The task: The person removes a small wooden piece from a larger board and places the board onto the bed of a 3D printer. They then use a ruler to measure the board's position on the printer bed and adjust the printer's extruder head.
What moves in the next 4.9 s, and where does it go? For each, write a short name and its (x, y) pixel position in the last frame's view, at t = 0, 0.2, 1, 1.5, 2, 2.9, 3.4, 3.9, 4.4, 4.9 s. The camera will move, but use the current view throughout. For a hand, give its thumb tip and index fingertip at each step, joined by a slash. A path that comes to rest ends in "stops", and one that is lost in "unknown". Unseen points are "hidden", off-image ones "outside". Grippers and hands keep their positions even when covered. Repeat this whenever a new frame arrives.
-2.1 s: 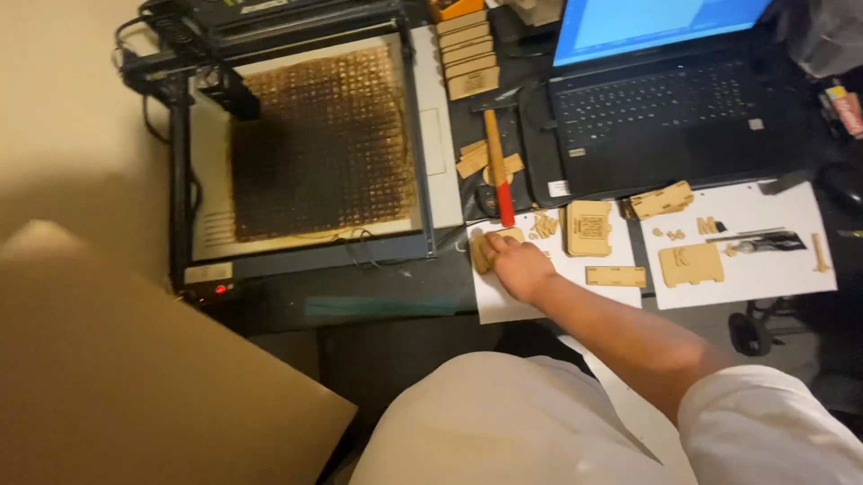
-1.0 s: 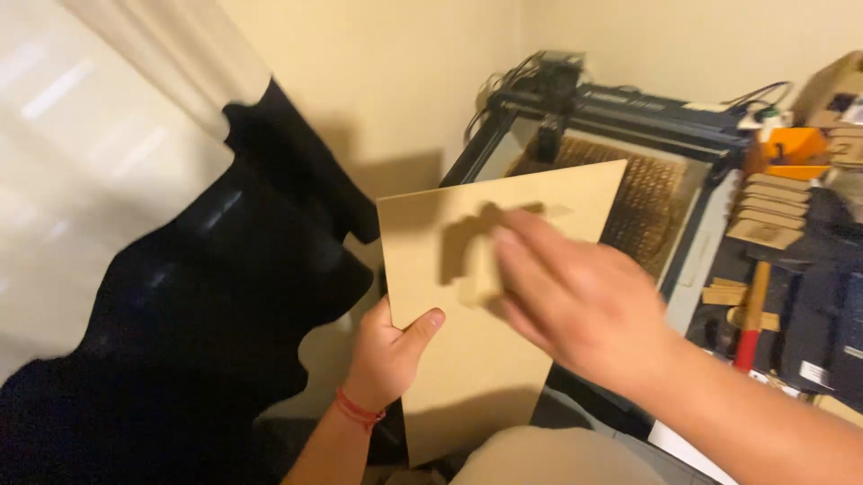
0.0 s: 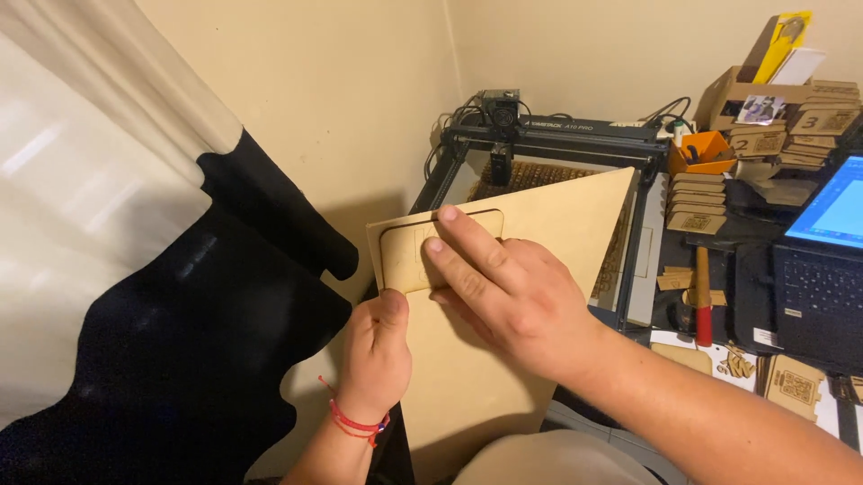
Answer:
large rectangular wooden board: (483, 344) (483, 345) (489, 340) (467, 308) (486, 320) (477, 311) (473, 314) (441, 285) (443, 301) (456, 306)
small engraved wooden piece with tabs: (441, 252) (436, 256) (446, 247) (412, 242) (429, 245) (422, 257) (430, 269) (509, 214) (512, 206) (505, 208)
left hand: (391, 294)/(387, 339) (392, 301)/(387, 343) (400, 293)/(402, 337) (384, 293)/(400, 330) (401, 300)/(438, 286) (400, 308)/(413, 334) (402, 317)/(422, 314) (346, 322)/(357, 354) (345, 335)/(351, 367) (347, 334)/(351, 367)
right hand: (439, 282)/(434, 245) (465, 275)/(464, 247) (483, 279)/(480, 251) (458, 305)/(469, 237) (483, 283)/(486, 234) (475, 265)/(478, 230) (471, 266)/(478, 248) (527, 251)/(526, 255) (559, 195)/(554, 209) (565, 184)/(564, 200)

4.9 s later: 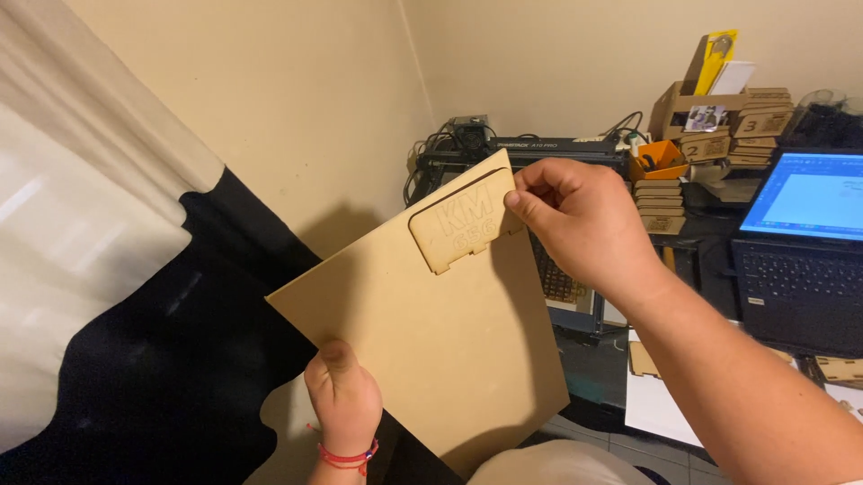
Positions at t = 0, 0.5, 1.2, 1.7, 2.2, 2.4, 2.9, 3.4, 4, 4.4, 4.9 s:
large rectangular wooden board: (431, 317) (434, 316) (401, 287) (403, 277) (384, 348) (400, 368) (578, 306) (464, 246) (480, 233) (488, 236) (511, 244)
small engraved wooden piece with tabs: (464, 221) (467, 222) (535, 270) (600, 293) (594, 358) (575, 373) (743, 353) (560, 267) (558, 269) (562, 294) (554, 309)
left hand: (329, 349)/(335, 384) (329, 348)/(340, 381) (282, 342)/(307, 371) (251, 337)/(290, 319) (308, 403)/(283, 370) (337, 438)/(282, 411) (404, 309)/(401, 298) (340, 253)/(345, 246) (378, 241)/(381, 236) (396, 233)/(400, 237) (434, 246)/(424, 250)
right hand: (514, 196)/(515, 209) (516, 207)/(520, 223) (577, 270)/(569, 265) (610, 325)/(608, 317) (627, 363)/(625, 360) (607, 376)/(606, 376) (784, 368)/(788, 358) (589, 268)/(594, 269) (582, 270)/(582, 267) (588, 292)/(586, 286) (565, 281)/(564, 284)

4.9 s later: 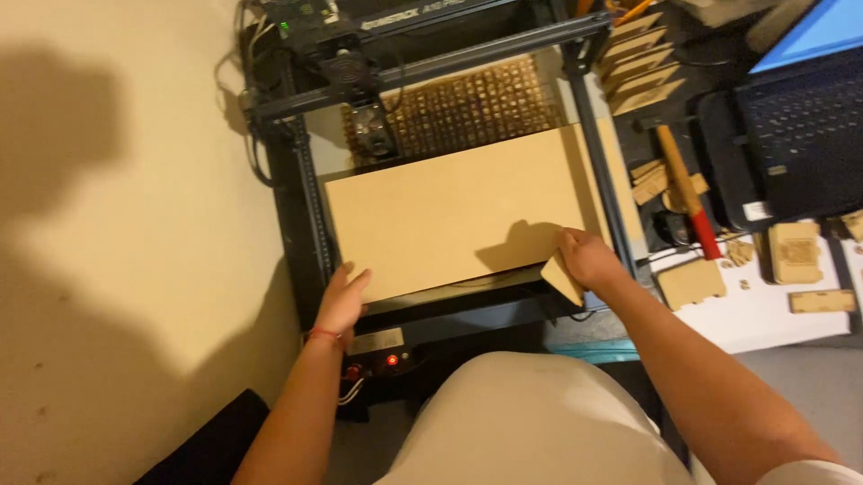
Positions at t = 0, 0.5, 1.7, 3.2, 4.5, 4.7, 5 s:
large rectangular wooden board: (472, 212) (496, 201) (508, 203) (502, 199) stops
left hand: (369, 268)/(350, 265) (396, 262)/(370, 255) (396, 263)/(374, 254) (391, 269)/(377, 257) (391, 278)/(383, 252) stops
right hand: (565, 239)/(558, 234) (547, 225)/(566, 230) (545, 232)/(569, 235) (550, 232)/(573, 222) stops

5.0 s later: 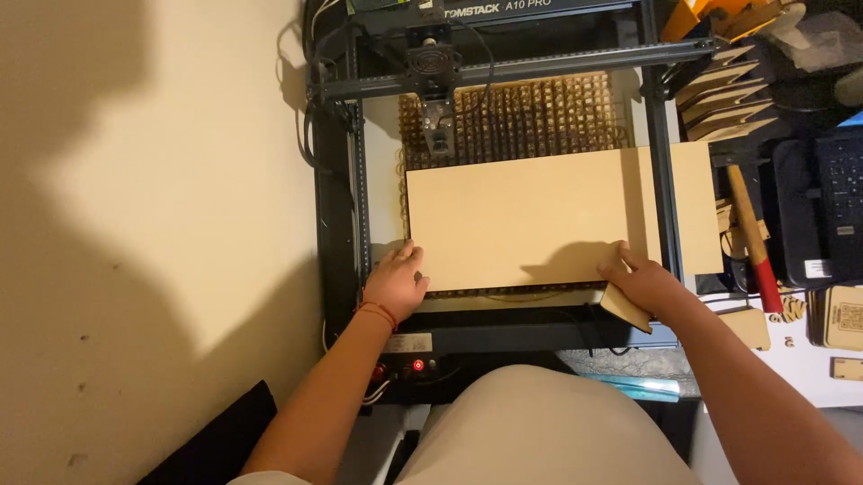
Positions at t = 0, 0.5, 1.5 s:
large rectangular wooden board: (561, 218) (562, 220) (521, 217)
small engraved wooden piece with tabs: (626, 307) (614, 300) (638, 364)
left hand: (427, 279)/(419, 252) (428, 251)/(420, 222) (599, 347)/(606, 336)
right hand: (602, 265)/(622, 248) (627, 250)/(621, 249) (678, 381)/(670, 383)

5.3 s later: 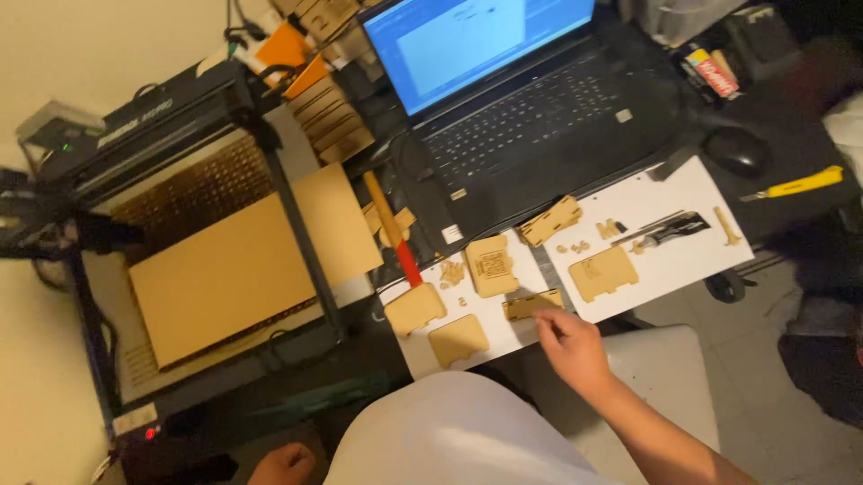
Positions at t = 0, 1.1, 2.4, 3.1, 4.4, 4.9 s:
teal plastic ruler: (330, 396) (325, 408) (123, 355) (138, 338) (133, 332) (130, 331)
left hand: (309, 457)/(311, 468) (328, 418)/(327, 400) (96, 328)/(101, 309) (132, 328)/(124, 290) stops
right hand: (542, 324)/(536, 318) (456, 359)/(456, 357) (141, 380)/(138, 368) (168, 373)/(184, 356) (177, 394)/(173, 388) (167, 391)/(170, 387)

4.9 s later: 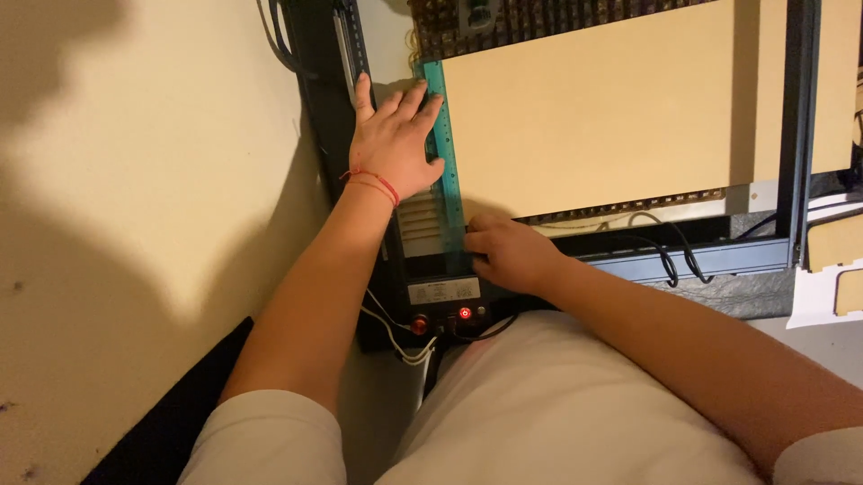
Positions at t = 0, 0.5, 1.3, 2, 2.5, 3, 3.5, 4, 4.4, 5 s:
right hand: (481, 261)/(479, 255) (505, 255)/(466, 245) stops

